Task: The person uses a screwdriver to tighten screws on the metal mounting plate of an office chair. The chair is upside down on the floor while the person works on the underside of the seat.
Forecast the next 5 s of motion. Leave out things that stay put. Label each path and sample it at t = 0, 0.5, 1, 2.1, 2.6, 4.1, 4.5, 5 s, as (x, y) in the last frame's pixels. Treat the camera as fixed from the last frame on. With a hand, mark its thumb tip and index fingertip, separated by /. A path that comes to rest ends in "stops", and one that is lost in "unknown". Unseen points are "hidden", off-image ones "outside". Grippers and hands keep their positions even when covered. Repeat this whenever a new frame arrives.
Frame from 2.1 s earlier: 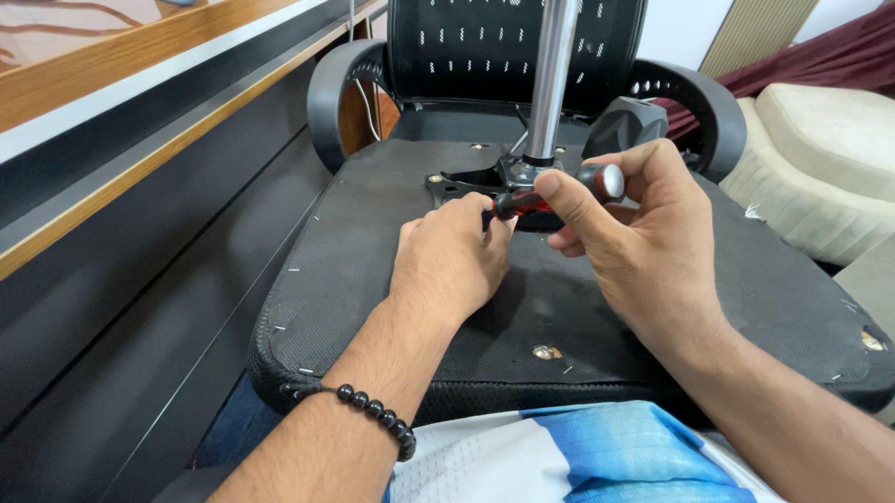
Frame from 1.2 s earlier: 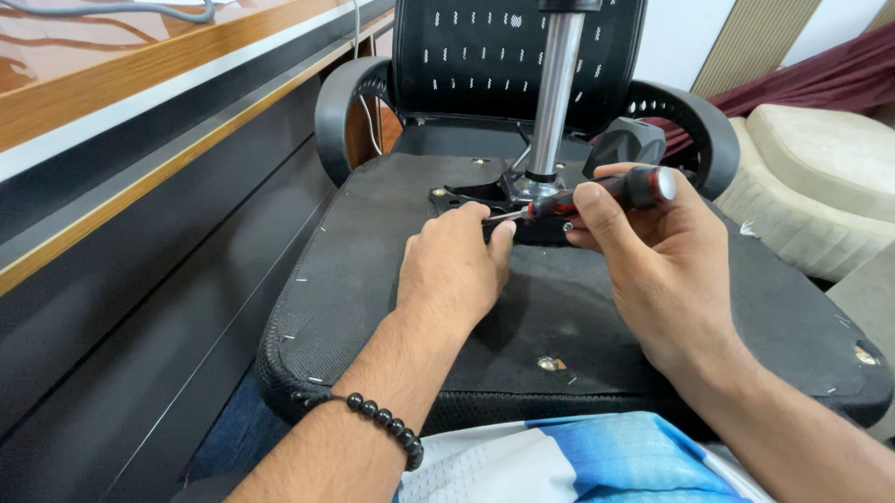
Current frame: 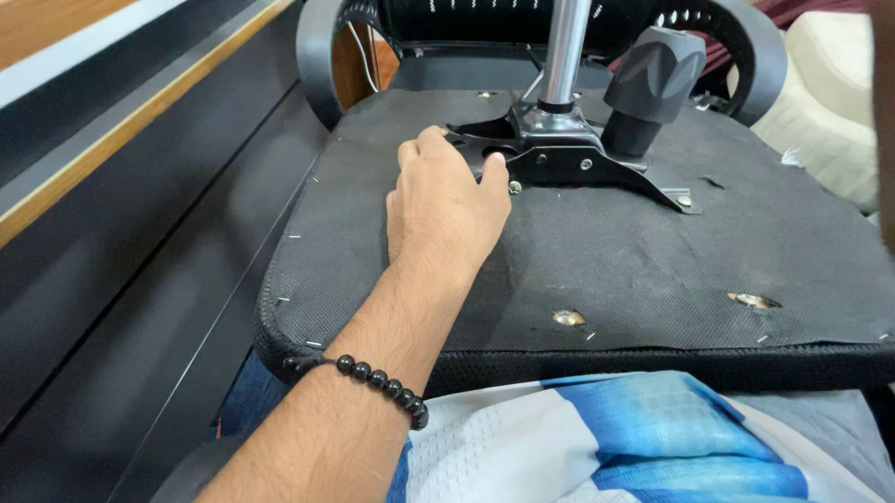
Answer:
red and black screwdriver: hidden hidden hidden (693, 10) (565, 100) (541, 144) (558, 129) (560, 112)
left hand: (495, 162)/(433, 144) (496, 162)/(433, 143) (494, 163)/(433, 145) (496, 174)/(444, 148) (494, 178)/(482, 171) (483, 174)/(483, 193) (492, 176)/(486, 183) (495, 173)/(487, 176)
right hand: outside/(798, 8) (827, 2)/(777, 18) outside/(781, 14) outside (575, 65)/(583, 59) (533, 173)/(543, 105) (570, 121)/(607, 106) (590, 123)/(616, 37)

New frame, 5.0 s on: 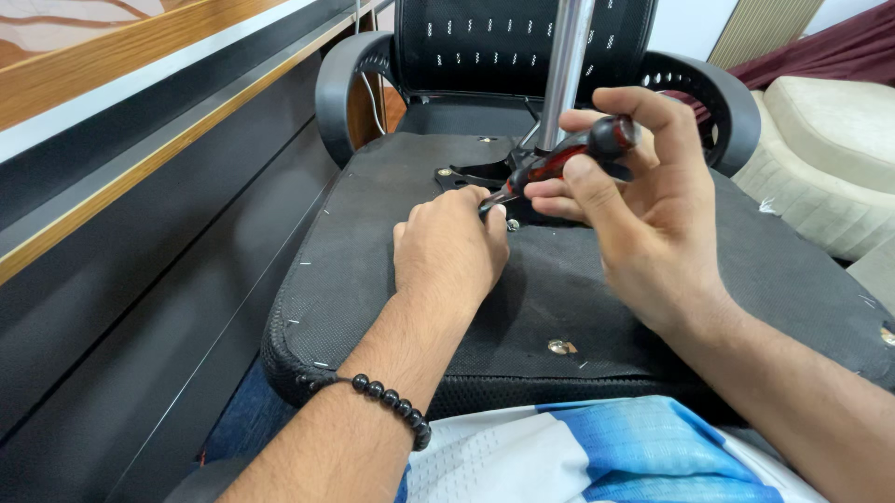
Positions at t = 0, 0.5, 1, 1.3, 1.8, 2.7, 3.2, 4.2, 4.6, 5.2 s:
red and black screwdriver: (557, 161) (549, 205) (603, 185) (615, 194) (629, 214) (544, 173) (498, 117) (513, 145) (516, 135) (612, 95)
left hand: (497, 209)/(489, 211) (503, 233)/(490, 237) (516, 238)/(474, 234) (521, 236)/(478, 231) (515, 240)/(476, 229) (434, 232)/(447, 221) (453, 224)/(457, 215) (446, 216)/(446, 220) (459, 222)/(456, 221) (566, 231)/(571, 213)
right hand: (582, 171)/(604, 100) (515, 210)/(526, 173) (635, 133)/(628, 159) (627, 142)/(632, 160) (637, 179)/(646, 183) (560, 103)/(560, 126) (486, 157)/(480, 114) (475, 176)/(482, 154) (484, 162)/(487, 144) (567, 130)/(576, 117)

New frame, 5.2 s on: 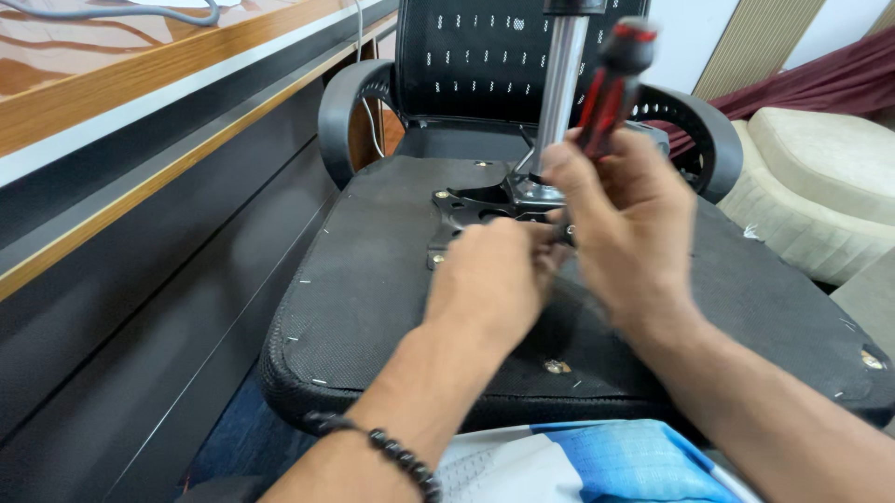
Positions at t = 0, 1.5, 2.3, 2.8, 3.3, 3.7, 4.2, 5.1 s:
red and black screwdriver: (598, 126) (698, 218) (665, 242) (671, 244) (672, 249) (674, 256) (657, 263) (652, 273)
left hand: (556, 253)/(561, 235) (540, 262)/(526, 242) (520, 248)/(525, 244) (555, 269)/(544, 273) (544, 261)/(537, 265) (530, 256)/(534, 264) (527, 245)/(534, 245) (523, 244)/(527, 243)
right hand: (557, 158)/(565, 145) (646, 221)/(640, 207) (614, 249)/(610, 231) (623, 246)/(619, 230) (618, 251)/(616, 236) (620, 262)/(619, 244) (603, 266)/(604, 248) (608, 286)/(607, 262)

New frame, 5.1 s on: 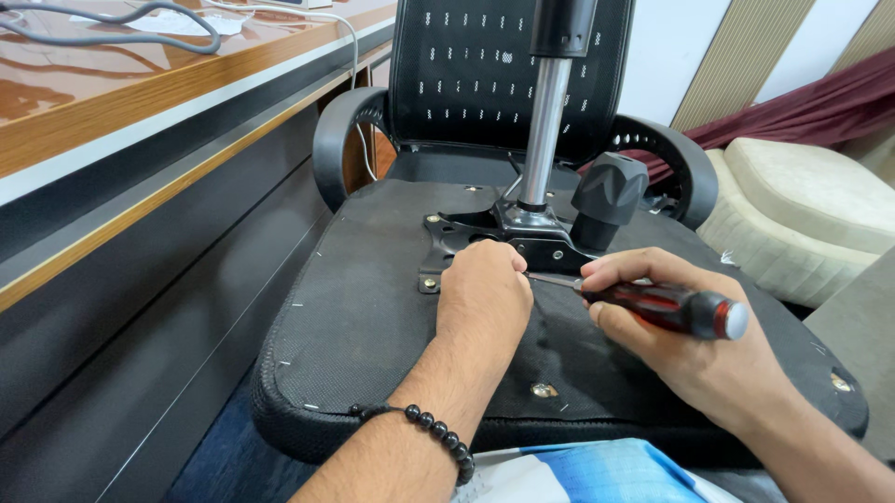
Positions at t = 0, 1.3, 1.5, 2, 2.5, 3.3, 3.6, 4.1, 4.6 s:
red and black screwdriver: (640, 300) (626, 313) (624, 312) (622, 301) (606, 292) (602, 336) (612, 339) stops
left hand: (517, 269)/(521, 268) (517, 273)/(517, 266) (516, 273)/(518, 265) (546, 292)/(521, 287) (525, 295)/(519, 291) (559, 317)/(522, 308) stops
right hand: (599, 312)/(598, 289) (585, 331)/(575, 304) (577, 321)/(568, 291) (566, 308)/(571, 277) (642, 331)/(646, 282) (646, 417)/(629, 365) (644, 407)/(658, 344) (650, 402)/(634, 345) (633, 395)/(652, 338)

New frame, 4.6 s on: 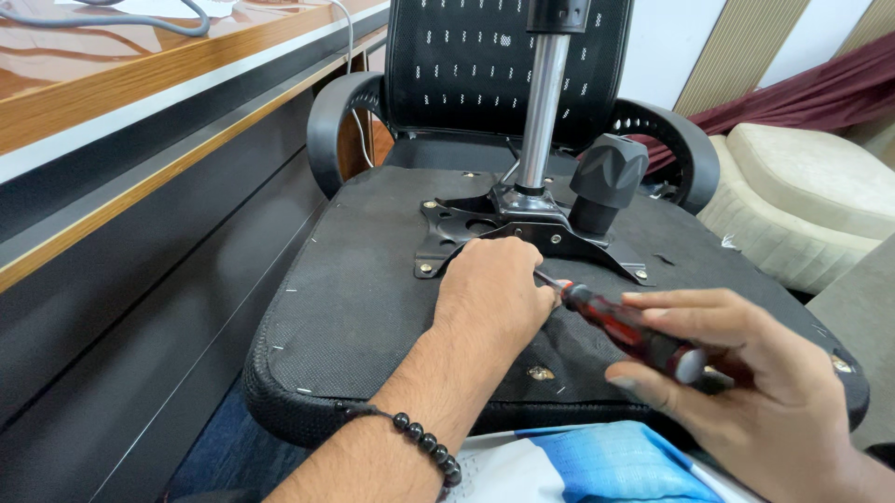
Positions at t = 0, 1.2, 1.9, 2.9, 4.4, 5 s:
left hand: (557, 297)/(525, 290) (570, 295)/(513, 288) (563, 297)/(513, 286) (552, 292)/(505, 280) stops
right hand: (631, 378)/(651, 321) (640, 357)/(679, 332) (633, 375)/(644, 317) (668, 337)/(687, 313) (669, 345)/(658, 310) (674, 338)/(657, 308)

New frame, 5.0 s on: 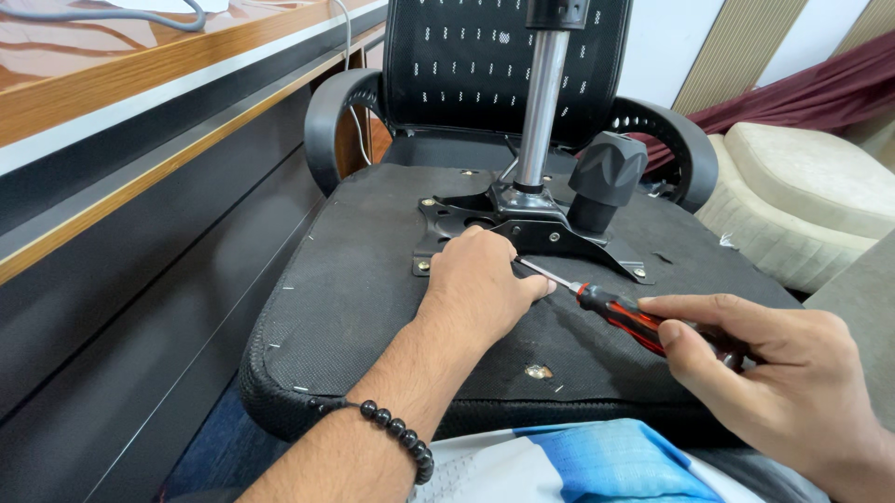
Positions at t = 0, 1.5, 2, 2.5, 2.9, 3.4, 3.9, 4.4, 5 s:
red and black screwdriver: (624, 316) (621, 327) (623, 310) (620, 330) (625, 320) (613, 332) (615, 341) (625, 308) (615, 336)
left hand: (553, 289)/(506, 279) (524, 270)/(510, 275) (523, 270)/(499, 272) (523, 270)/(503, 281) (522, 270)/(515, 272) (517, 270)/(501, 275) (517, 268)/(501, 270) (525, 264)/(505, 271) (516, 269)/(505, 273)
right hand: (674, 335)/(657, 305) (630, 368)/(635, 318) (631, 341)/(644, 303) (623, 365)/(616, 318) (637, 354)/(678, 287) (621, 383)/(612, 317) (617, 381)/(609, 344) (665, 308)/(677, 340) (620, 380)/(632, 333)

